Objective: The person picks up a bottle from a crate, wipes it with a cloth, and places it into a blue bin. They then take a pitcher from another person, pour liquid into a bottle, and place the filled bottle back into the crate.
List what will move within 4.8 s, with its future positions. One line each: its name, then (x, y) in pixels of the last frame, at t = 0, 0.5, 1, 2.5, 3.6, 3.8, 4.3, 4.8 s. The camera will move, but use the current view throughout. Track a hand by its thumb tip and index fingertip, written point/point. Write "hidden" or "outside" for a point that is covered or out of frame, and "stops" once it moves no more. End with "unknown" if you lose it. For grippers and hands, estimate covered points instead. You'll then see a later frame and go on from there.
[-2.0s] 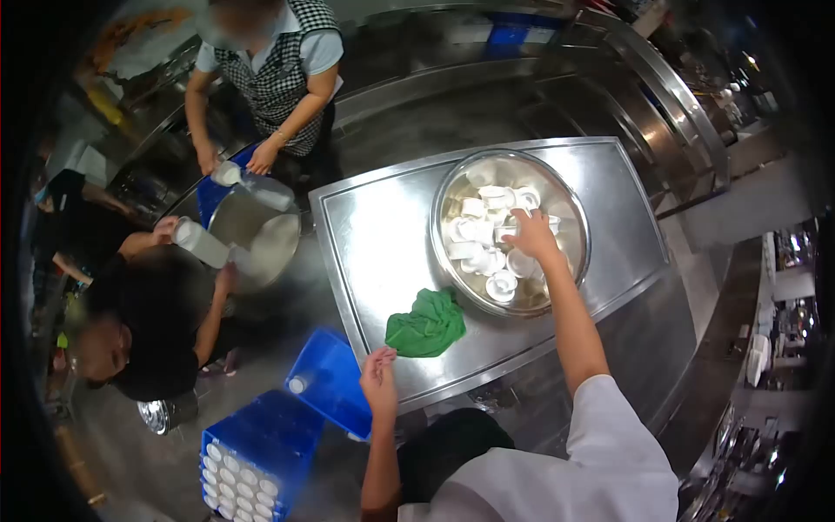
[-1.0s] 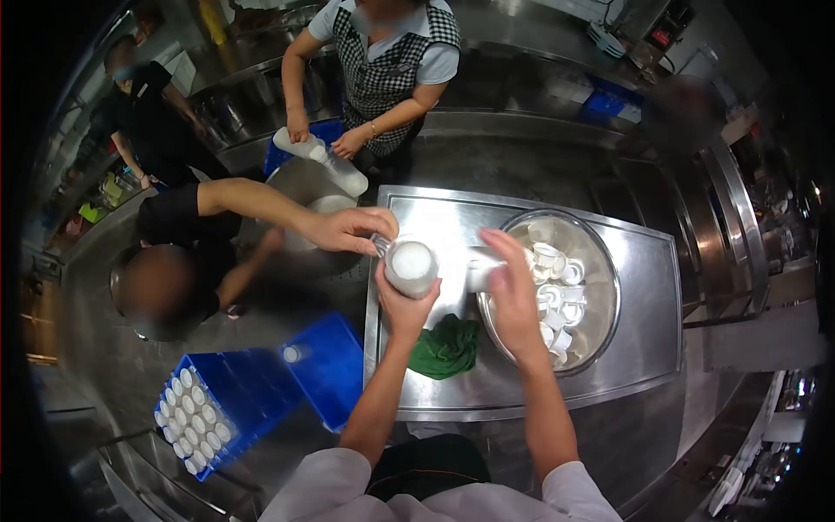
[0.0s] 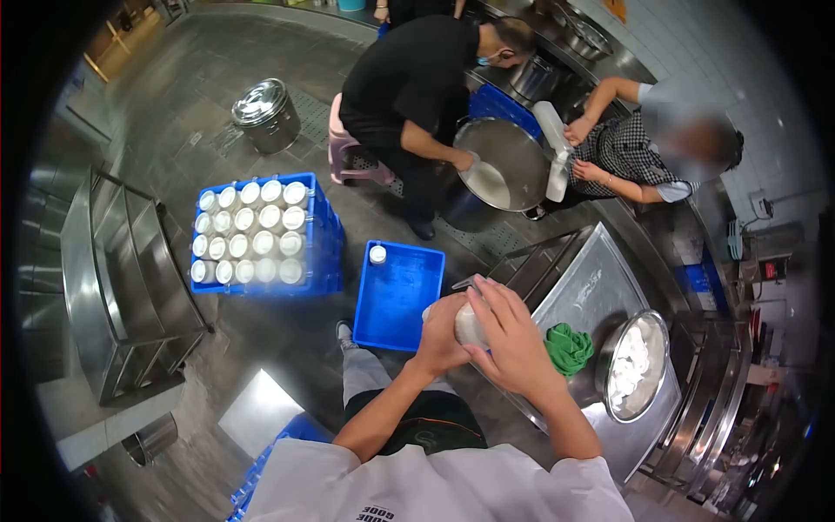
clear pitcher of white drink: (463, 325) (386, 315) (369, 266) (378, 272) stops
clear pitcher of white drink: (558, 179) (558, 179) (558, 179) hidden (595, 240) (599, 252) (573, 322) (503, 358)
white plastic lid: (474, 325) (392, 318) (375, 272) stops
white plastic lid: hidden hidden hidden hidden hidden (625, 383) (671, 340) (544, 365)
left hand: (488, 342)/(472, 298) (411, 327)/(386, 298) (364, 357)/(354, 342) (483, 305)/(485, 294) (635, 277)/(631, 242) (638, 283)/(637, 252) (619, 346)/(622, 307) (527, 374)/(516, 333)
right hand: (465, 354)/(470, 295) (385, 329)/(390, 288) (375, 283)/(370, 263) (597, 369)/(608, 355) (610, 380)/(623, 369) (627, 384)/(632, 373) (661, 349)/(685, 322) (533, 394)/(527, 356)

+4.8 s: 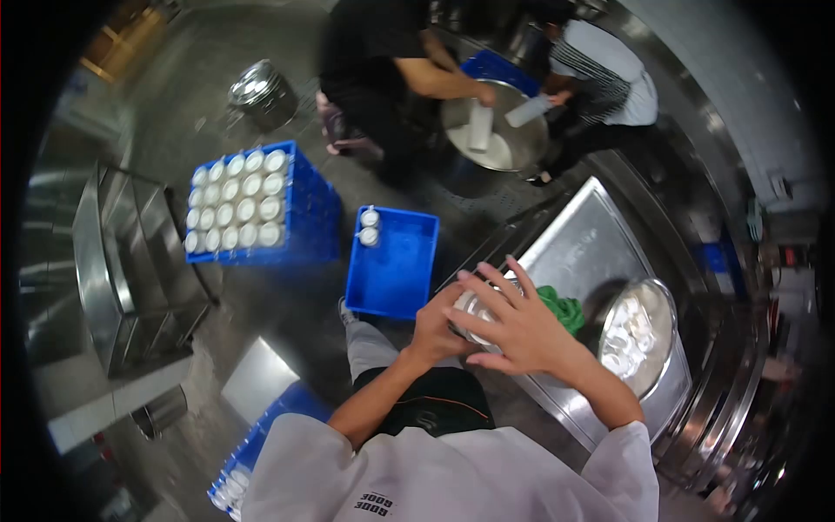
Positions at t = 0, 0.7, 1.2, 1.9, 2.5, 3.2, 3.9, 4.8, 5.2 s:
clear pitcher of white drink: (472, 320) (335, 254) (352, 251) (366, 254) stops
clear pitcher of white drink: hidden hidden hidden hidden hidden (551, 97) (548, 128) (608, 270) (632, 320)
white plastic lid: (484, 320) (339, 258) (349, 252) (363, 254) stops
white plastic lid: hidden hidden hidden hidden hidden (615, 334) (625, 392) (643, 270) (632, 309)
left hand: (485, 336)/(469, 285) (360, 306)/(333, 289) (342, 334)/(333, 325) (360, 338)/(352, 331) (428, 300)/(433, 312) (517, 254)/(512, 243) (541, 164)/(529, 126) (586, 286)/(579, 252) (591, 324)/(585, 282)
right hand: (472, 356)/(459, 306) (340, 267)/(340, 242) (357, 257)/(347, 243) (365, 255)/(359, 248) (504, 335)/(507, 323) (606, 334)/(628, 331) (637, 392)/(636, 382) (632, 263)/(657, 242) (629, 295)/(648, 269)

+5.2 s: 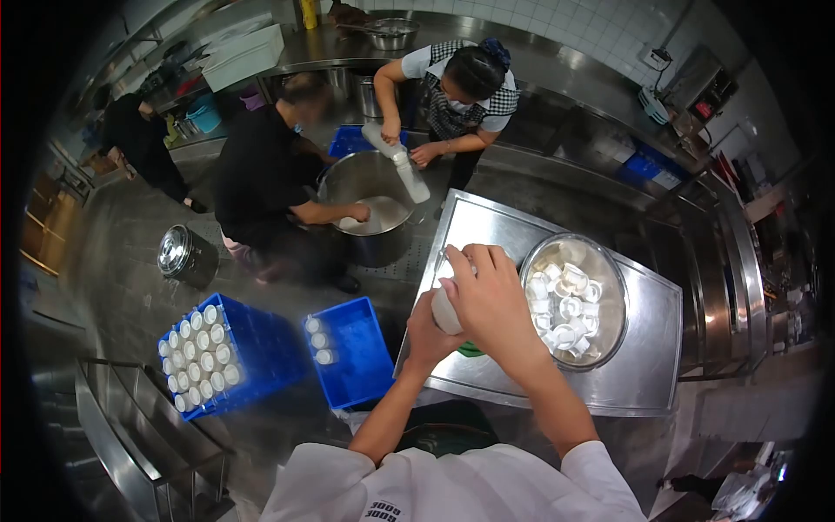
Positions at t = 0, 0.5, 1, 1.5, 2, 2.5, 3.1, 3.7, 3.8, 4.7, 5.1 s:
clear pitcher of white drink: (449, 308) (473, 317) (513, 267) (476, 305) (484, 295) (491, 291) (495, 288) (511, 328) (512, 337) (541, 329) (448, 359)
white plastic lid: (462, 295) (484, 304) (528, 249) (491, 288) (493, 290) (497, 283) (520, 281) (552, 317) (551, 333) (565, 353) (480, 369)
green cloth: (470, 348) (470, 348) (487, 329) (438, 361) (470, 324) (482, 307) (475, 316) (458, 352) (455, 348) (484, 237) (483, 277)
left hand: (476, 321)/(445, 291) (481, 344)/(467, 299) (478, 337)/(469, 324) (427, 357)/(423, 350) (472, 329)/(461, 316) (505, 321)/(475, 300) (457, 302)/(461, 293) (481, 314)/(499, 321) (475, 315)/(481, 317) (496, 248)/(497, 233) (405, 342)/(433, 338)
right hand: (451, 286)/(453, 253) (478, 321)/(478, 281) (508, 265)/(523, 228) (478, 298)/(489, 269) (487, 286)/(488, 262) (490, 286)/(492, 272) (501, 293)/(513, 261) (535, 334)/(540, 294) (537, 349)/(543, 309) (544, 369)/(557, 340) (470, 387)/(467, 352)

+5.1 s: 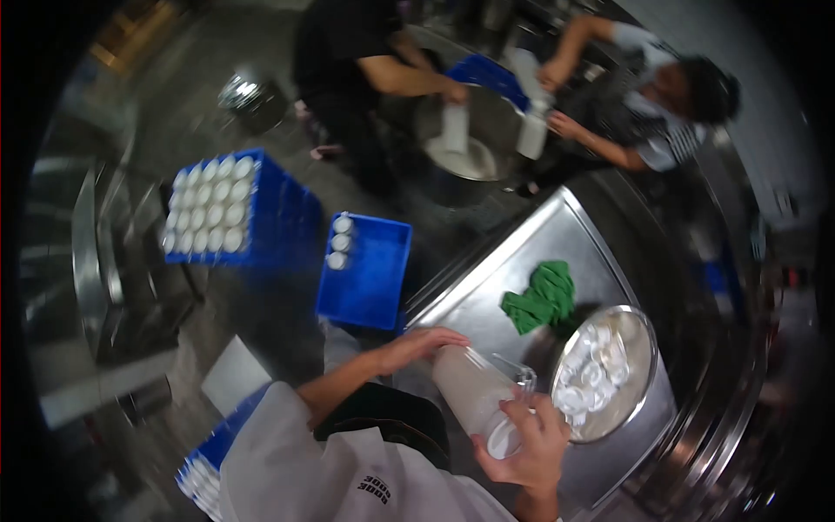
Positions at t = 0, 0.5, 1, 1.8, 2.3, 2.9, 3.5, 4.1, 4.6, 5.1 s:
clear pitcher of white drink: (476, 395) (321, 313) (311, 276) (331, 275) stops
clear pitcher of white drink: (532, 133) (532, 133) (532, 133) (532, 133) (532, 133) (532, 133) (561, 240) (505, 315) (383, 321) (306, 304)
white plastic lid: (505, 435) (303, 316) (312, 280) (331, 277) stops
white plastic lid: hidden hidden hidden hidden hidden hidden (639, 373) (561, 350) (353, 348) (297, 306)
left hand: (436, 332)/(465, 340) (317, 311)/(335, 303) (297, 368)/(302, 365) (305, 392)/(309, 389) (298, 347)/(299, 342) (566, 281)/(564, 222) (603, 277)/(606, 230) (537, 365)/(531, 302) (373, 336)/(346, 309) (308, 349)/(287, 337)
right hand: (479, 436)/(503, 405) (316, 334)/(294, 310) (323, 287)/(307, 280) (335, 282)/(325, 278) (328, 375)/(330, 361) (571, 380)/(600, 367) (633, 374)/(644, 369) (540, 385)/(575, 314) (337, 359)/(380, 304) (301, 317)/(302, 292)

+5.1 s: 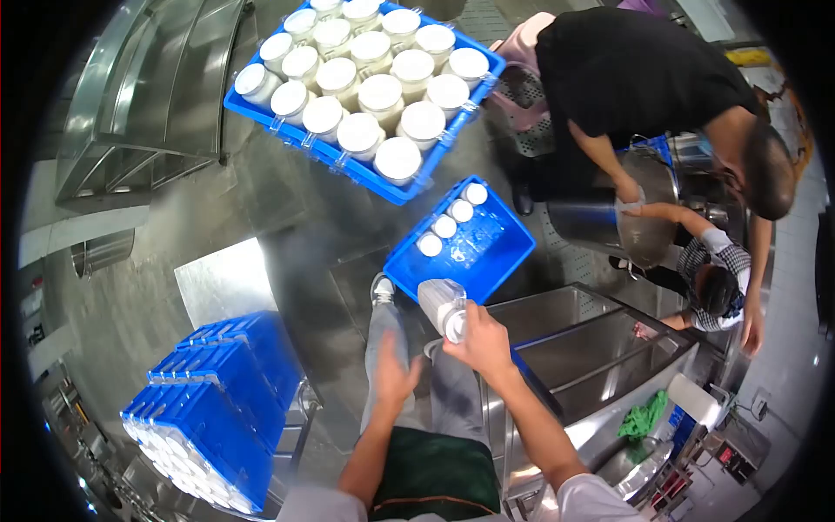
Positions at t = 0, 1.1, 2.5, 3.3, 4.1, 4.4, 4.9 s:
clear pitcher of white drink: (444, 307) (413, 257) hidden (415, 260) stops
clear pitcher of white drink: (695, 401) (695, 401) (702, 407) (663, 440) (484, 433) (432, 449) (441, 512)
white plastic lid: (457, 325) (413, 261) hidden (413, 259) stops
white plastic lid: hidden hidden (688, 488) (694, 472) (501, 505) (469, 513) outside
left hand: (416, 362)/(391, 335) (340, 407)/(332, 398) (690, 419)/(711, 397) (655, 450)/(677, 421) (496, 443)/(481, 408) (450, 456)/(428, 425) (457, 482)/(440, 458)
right hand: (450, 338)/(472, 308) (409, 270)/(409, 251) (688, 482)/(695, 480) (681, 473)/(717, 443) (491, 496)/(520, 462) (484, 503)/(491, 460) outside/(442, 521)

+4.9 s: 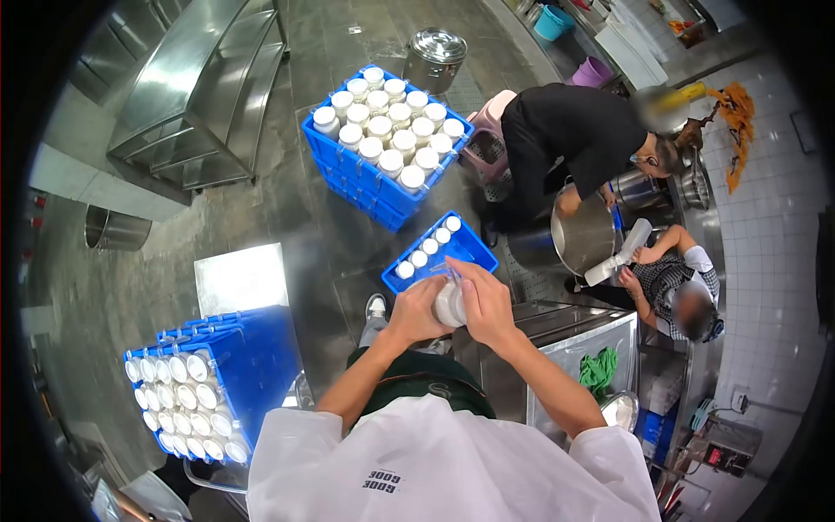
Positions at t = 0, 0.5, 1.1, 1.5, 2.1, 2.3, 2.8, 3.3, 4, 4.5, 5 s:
clear pitcher of white drink: (449, 301) (444, 323) (429, 295) (403, 275) (406, 279) (404, 280) (405, 288) stops
white plastic lid: (457, 304) (451, 327) (438, 300) (412, 285) stops
left hand: (453, 322)/(445, 280) (454, 341)/(448, 301) (433, 317)/(425, 281) (388, 323)/(374, 306) (352, 381)/(348, 379) (353, 373)/(351, 372) (354, 378)/(353, 378) (353, 374)/(353, 373) (540, 328)/(541, 321) (566, 389)/(567, 387) (555, 373)/(558, 368)
right hand: (466, 281)/(453, 261) (460, 314)/(452, 287) (430, 314)/(444, 278) (406, 294)/(413, 275) (410, 296)/(408, 279) (406, 297)/(404, 280) (406, 295)/(400, 294) (413, 310)/(408, 300) (599, 430)/(605, 426) (572, 440)/(584, 429) (570, 438)/(582, 435)

